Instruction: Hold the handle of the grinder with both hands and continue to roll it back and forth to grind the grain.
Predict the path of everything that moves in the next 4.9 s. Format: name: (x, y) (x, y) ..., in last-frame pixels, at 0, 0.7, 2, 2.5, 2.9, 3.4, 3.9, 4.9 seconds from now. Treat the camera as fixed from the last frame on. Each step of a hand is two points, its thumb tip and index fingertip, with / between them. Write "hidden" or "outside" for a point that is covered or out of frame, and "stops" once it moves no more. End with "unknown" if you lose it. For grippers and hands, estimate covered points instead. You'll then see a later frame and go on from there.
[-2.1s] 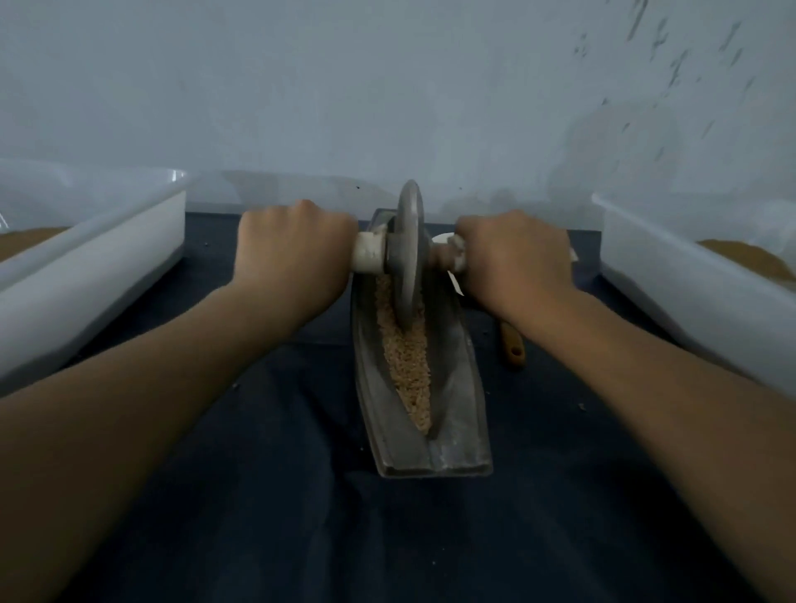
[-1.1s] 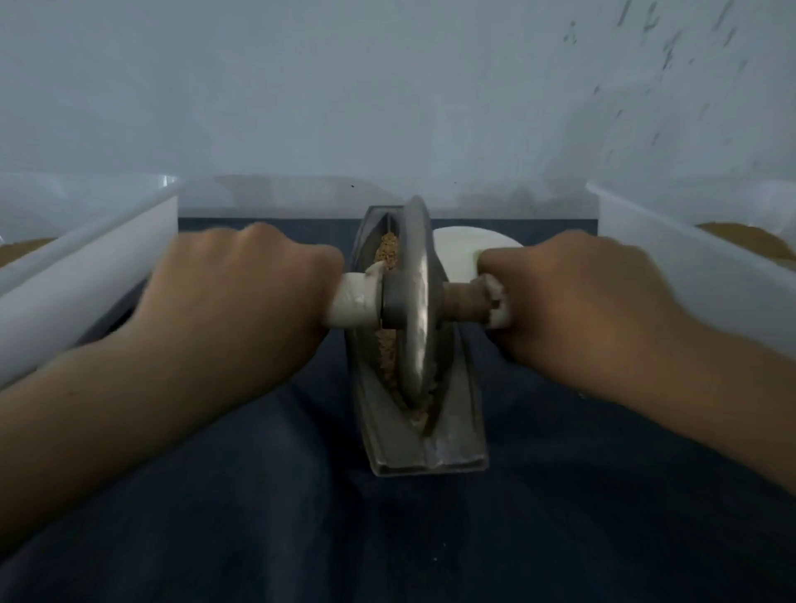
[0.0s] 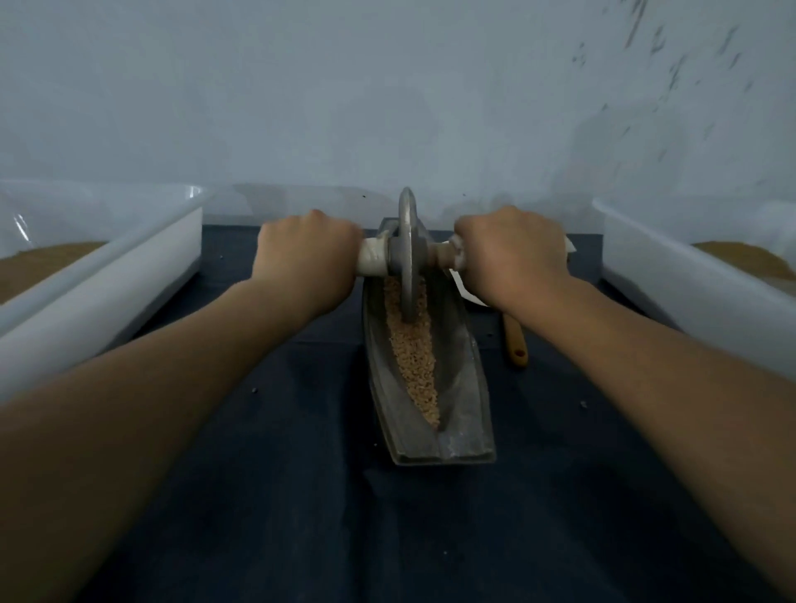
metal grinding wheel with axle handles: (408, 255) (417, 269) (406, 262) (413, 244) (428, 297) (421, 300) (409, 266) (416, 279)
left hand: (340, 257)/(339, 259) (339, 262)/(339, 261) (335, 272)/(327, 270) (343, 239)/(343, 236) (311, 304)/(315, 294) (323, 305)/(316, 296) (340, 267)/(334, 269) (330, 280)/(325, 281)
right hand: (477, 258)/(477, 259) (482, 275)/(491, 272) (484, 271)/(485, 268) (480, 249)/(472, 249) (512, 325)/(519, 309) (512, 316)/(521, 303) (478, 265)/(481, 266) (500, 291)/(501, 282)

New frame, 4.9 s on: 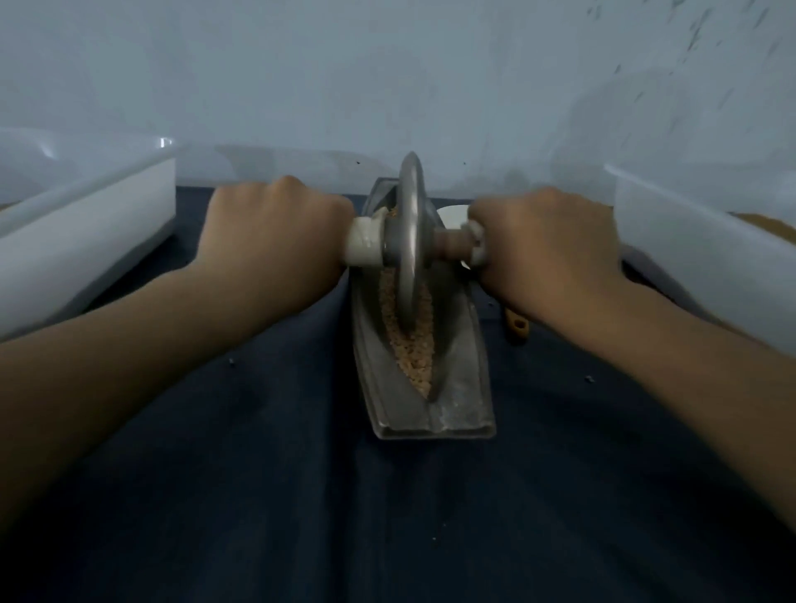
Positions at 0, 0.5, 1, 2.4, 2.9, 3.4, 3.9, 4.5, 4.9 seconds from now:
metal grinding wheel with axle handles: (410, 242) (434, 265) (410, 248) (422, 259) (406, 253) (414, 231) (415, 208) (404, 199) (419, 261)
left hand: (315, 242)/(308, 241) (300, 259)/(299, 245) (318, 247)/(311, 241) (288, 261)/(295, 252) (306, 258)/(303, 250) (326, 219)/(327, 217) (329, 196)/(337, 198) (332, 198)/(333, 193) (297, 260)/(305, 249)
right hand: (502, 257)/(504, 246) (512, 293)/(534, 276) (500, 259)/(516, 253) (509, 281)/(527, 271) (508, 270)/(515, 257) (485, 243)/(488, 245) (469, 221)/(469, 228) (468, 207)/(466, 211) (504, 285)/(509, 267)

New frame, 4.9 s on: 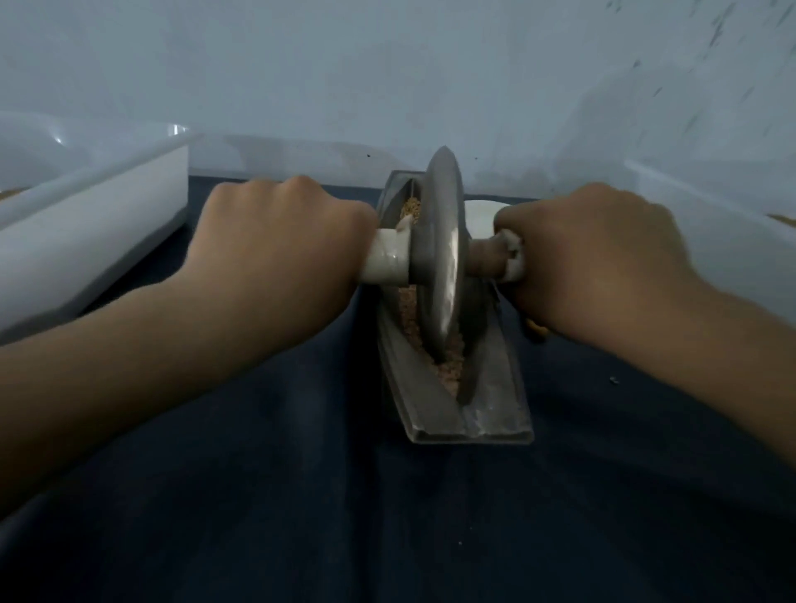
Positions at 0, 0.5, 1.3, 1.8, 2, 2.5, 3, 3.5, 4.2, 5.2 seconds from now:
metal grinding wheel with axle handles: (440, 255) (437, 254) (427, 238) (448, 261) (432, 227) (439, 261) (442, 248) (436, 212) (435, 220) (427, 219)
left hand: (315, 252)/(325, 241) (318, 258)/(315, 243) (321, 242)/(321, 243) (314, 264)/(316, 245) (333, 210)/(340, 209) (311, 267)/(317, 245) (327, 245)/(333, 229) (350, 189)/(354, 189) (333, 216)/(339, 211) (338, 210)/(336, 208)
right hand: (525, 282)/(534, 263) (538, 289)/(551, 259) (511, 253)/(513, 246) (538, 294)/(556, 271) (501, 232)/(503, 228) (532, 296)/(549, 274) (520, 278)/(543, 265) (484, 223)/(490, 225) (499, 240)/(511, 238) (497, 222)/(498, 220)

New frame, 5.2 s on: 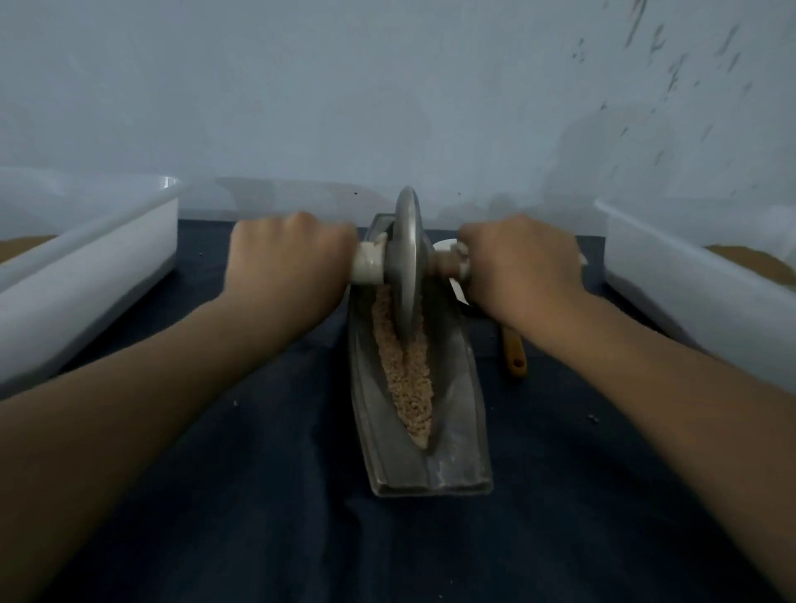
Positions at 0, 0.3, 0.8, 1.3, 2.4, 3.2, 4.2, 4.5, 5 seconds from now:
metal grinding wheel with axle handles: (407, 264) (415, 295) (414, 255) (395, 249) (407, 288) (408, 242) (425, 302) (397, 256) (406, 254)
left hand: (321, 257)/(319, 256) (306, 296)/(308, 283) (331, 248)/(334, 244) (322, 257)/(313, 256) (302, 286)/(290, 288) (331, 242)/(323, 238) (291, 288)/(283, 286) (321, 256)/(307, 262) (316, 248)/(312, 253)
right hand: (475, 264)/(475, 263) (494, 312)/(511, 307) (477, 275)/(477, 275) (476, 249)/(473, 252) (494, 285)/(496, 280) (476, 250)/(475, 256) (512, 322)/(524, 314) (478, 251)/(482, 256) (482, 258)/(482, 261)

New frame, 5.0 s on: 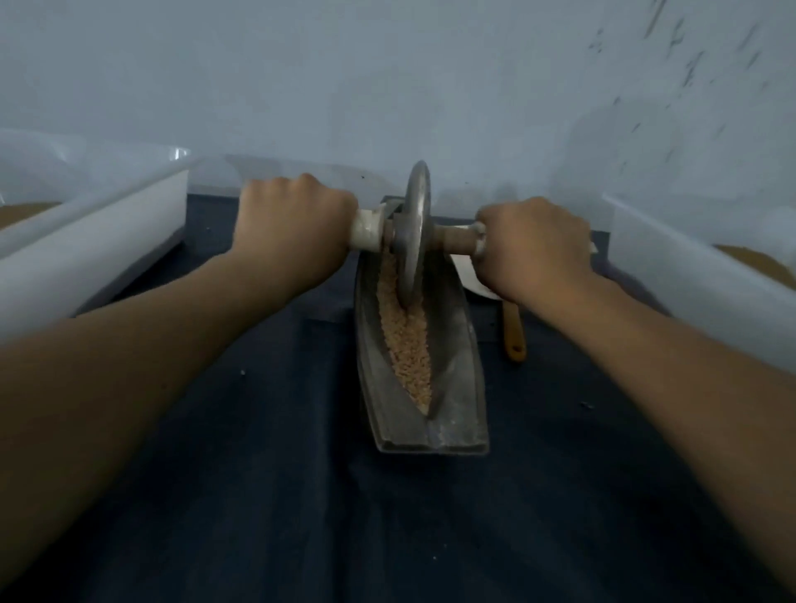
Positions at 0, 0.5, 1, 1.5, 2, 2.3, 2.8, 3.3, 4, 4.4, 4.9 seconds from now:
metal grinding wheel with axle handles: (414, 235) (424, 265) (427, 282) (418, 275) (414, 240) (411, 266) (429, 287) (422, 282) (424, 290) (421, 259) (416, 228)
left hand: (326, 225)/(322, 229) (308, 254)/(307, 255) (303, 273)/(301, 268) (314, 272)/(305, 270) (336, 239)/(329, 241) (321, 274)/(306, 272) (306, 282)/(311, 264) (323, 281)/(311, 268) (296, 283)/(294, 273) (320, 256)/(320, 251) (343, 209)/(345, 210)
right hand: (489, 244)/(489, 246) (499, 286)/(514, 288) (516, 299)/(535, 299) (511, 295)/(529, 288) (491, 253)/(496, 260) (505, 267)/(506, 271) (511, 314)/(532, 301) (509, 302)/(532, 298) (515, 325)/(534, 306) (496, 276)/(512, 279) (485, 246)/(480, 244)

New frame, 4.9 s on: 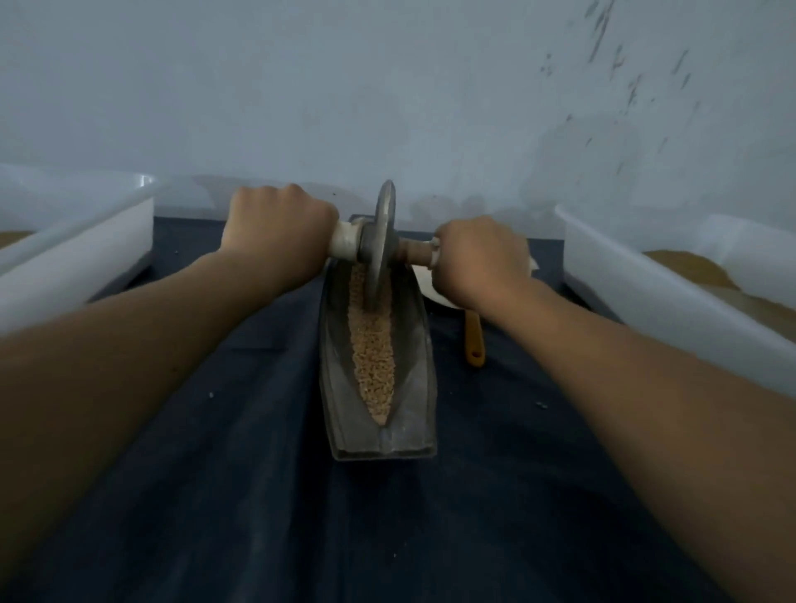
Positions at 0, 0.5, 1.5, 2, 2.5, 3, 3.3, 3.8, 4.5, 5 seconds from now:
metal grinding wheel with axle handles: (381, 246) (377, 256) (383, 304) (373, 270) (388, 260) (378, 255) (381, 295) (373, 265) (384, 286) (368, 245)
left hand: (309, 231)/(311, 231) (301, 252)/(297, 253) (270, 309)/(269, 296) (295, 270)/(288, 265) (299, 251)/(300, 246) (292, 252)/(291, 254) (277, 305)/(250, 288) (283, 265)/(270, 268) (269, 278)/(261, 275) (289, 248)/(281, 249)
right hand: (446, 261)/(442, 259) (446, 265)/(442, 265) (472, 333)/(485, 319) (454, 282)/(457, 280) (450, 279)/(453, 281) (449, 261)/(444, 264) (475, 312)/(489, 307) (453, 263)/(455, 274) (462, 304)/(477, 303) (444, 245)/(441, 248)

